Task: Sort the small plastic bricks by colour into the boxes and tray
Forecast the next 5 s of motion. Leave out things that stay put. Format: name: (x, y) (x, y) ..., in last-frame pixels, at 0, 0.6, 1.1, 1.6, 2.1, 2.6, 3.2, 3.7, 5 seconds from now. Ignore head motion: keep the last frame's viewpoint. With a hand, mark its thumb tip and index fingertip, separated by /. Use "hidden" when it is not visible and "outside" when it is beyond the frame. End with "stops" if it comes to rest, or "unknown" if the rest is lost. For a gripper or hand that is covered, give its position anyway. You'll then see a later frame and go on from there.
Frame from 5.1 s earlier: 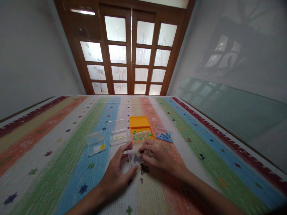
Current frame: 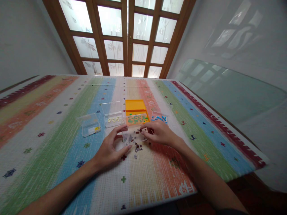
clear hinged plastic box with brown bricks: (133, 136) (126, 130) (128, 131) (131, 133) (127, 131) (127, 130) (130, 133) (126, 131) (131, 136)
left hand: (129, 145)/(128, 127) (126, 136)/(120, 121) (127, 137)/(122, 122) (128, 141)/(125, 125) (126, 137)/(121, 123) (126, 137)/(121, 122) (127, 140)/(124, 125) (125, 136)/(120, 122) (130, 146)/(126, 122)
right hand: (144, 132)/(140, 133) (146, 133)/(143, 133) (143, 131)/(141, 130) (137, 133)/(136, 131) (146, 126)/(143, 126) (143, 131)/(142, 133) (138, 132)/(136, 134) (145, 127)/(142, 128) (138, 135)/(136, 138)

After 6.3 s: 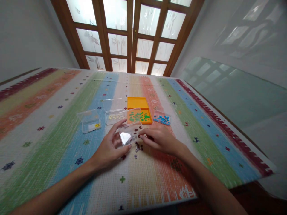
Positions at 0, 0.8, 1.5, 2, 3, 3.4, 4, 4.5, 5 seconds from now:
clear hinged plastic box with brown bricks: (131, 135) (128, 132) (130, 132) (130, 133) (126, 130) (128, 132) (132, 137) (133, 140) (133, 139)
small glossy brown brick: (135, 156) (135, 156) (135, 156) (135, 156) (135, 157) (137, 135) hidden hidden hidden
left hand: (132, 145)/(126, 120) (130, 142)/(124, 119) (128, 140)/(125, 122) (131, 144)/(127, 123) (129, 139)/(123, 119) (130, 143)/(126, 122) (132, 149)/(131, 127) (133, 151)/(133, 130) (134, 152)/(133, 129)
right hand: (142, 137)/(140, 139) (153, 130)/(150, 130) (149, 132)/(146, 134) (147, 127)/(146, 128) (138, 159)/(135, 158) (140, 137)/(137, 139) (141, 135)/(139, 137) (143, 139)/(141, 142) (140, 137)/(137, 137)

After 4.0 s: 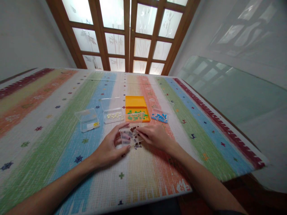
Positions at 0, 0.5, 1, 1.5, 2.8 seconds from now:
clear hinged plastic box with brown bricks: (130, 135) (132, 137) (132, 137) (114, 118) (118, 120)
left hand: (130, 147)/(129, 126) (131, 148)/(131, 128) (132, 149)/(131, 127) (117, 126)/(108, 109) (121, 130)/(114, 113)
right hand: (139, 133)/(137, 135) (141, 137)/(139, 139) (138, 135)/(135, 135) (136, 135)/(134, 136) (132, 137)/(131, 138)

